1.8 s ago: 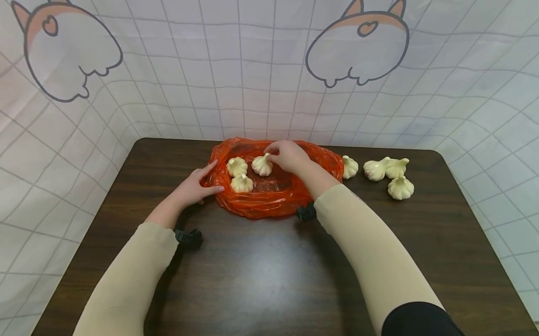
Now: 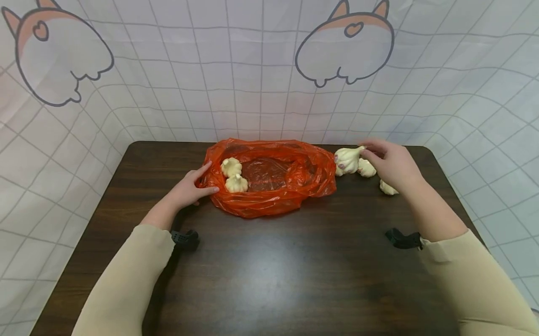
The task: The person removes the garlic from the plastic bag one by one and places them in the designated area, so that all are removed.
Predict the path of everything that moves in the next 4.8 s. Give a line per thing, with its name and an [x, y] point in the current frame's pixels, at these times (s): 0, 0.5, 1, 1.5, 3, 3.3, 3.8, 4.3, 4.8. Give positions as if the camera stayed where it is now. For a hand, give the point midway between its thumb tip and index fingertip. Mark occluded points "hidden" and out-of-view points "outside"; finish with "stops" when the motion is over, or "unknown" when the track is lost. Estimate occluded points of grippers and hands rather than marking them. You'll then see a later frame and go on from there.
white garlic bulb: [347, 161] [372, 173] [370, 183] stops
right hand: [354, 149] [376, 165] [372, 171] [371, 171] [328, 152] [298, 154] [253, 168] [237, 176] [237, 176]

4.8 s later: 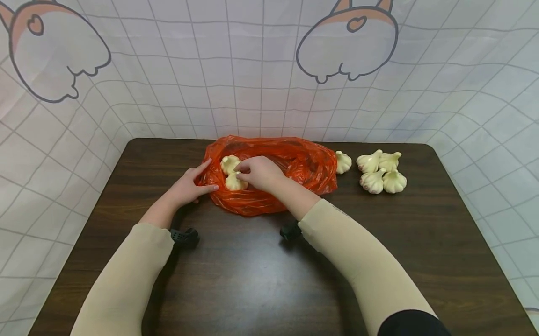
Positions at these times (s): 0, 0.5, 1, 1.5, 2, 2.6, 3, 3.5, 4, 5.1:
white garlic bulb: [236, 182] [241, 176] [260, 162] [305, 152] [352, 159] [352, 177] stops
right hand: [236, 174] [245, 163] [265, 148] [313, 140] [358, 148] [354, 164] [350, 169] [349, 167] [352, 155] [280, 150]

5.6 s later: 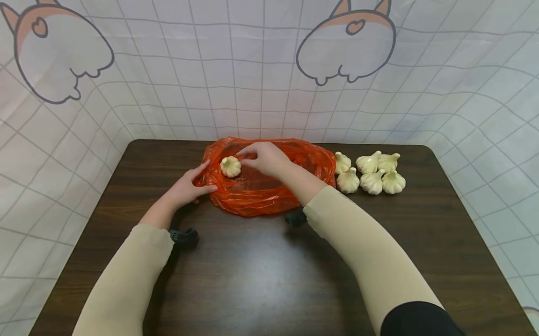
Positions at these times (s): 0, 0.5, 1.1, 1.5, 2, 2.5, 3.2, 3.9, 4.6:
white garlic bulb: [231, 166] [231, 166] [231, 166] [238, 159] [254, 149] [291, 149] [385, 182] [404, 205] [400, 205]
right hand: [240, 160] [224, 159] [227, 160] [237, 149] [258, 139] [298, 140] [394, 173] [406, 192] [401, 191]

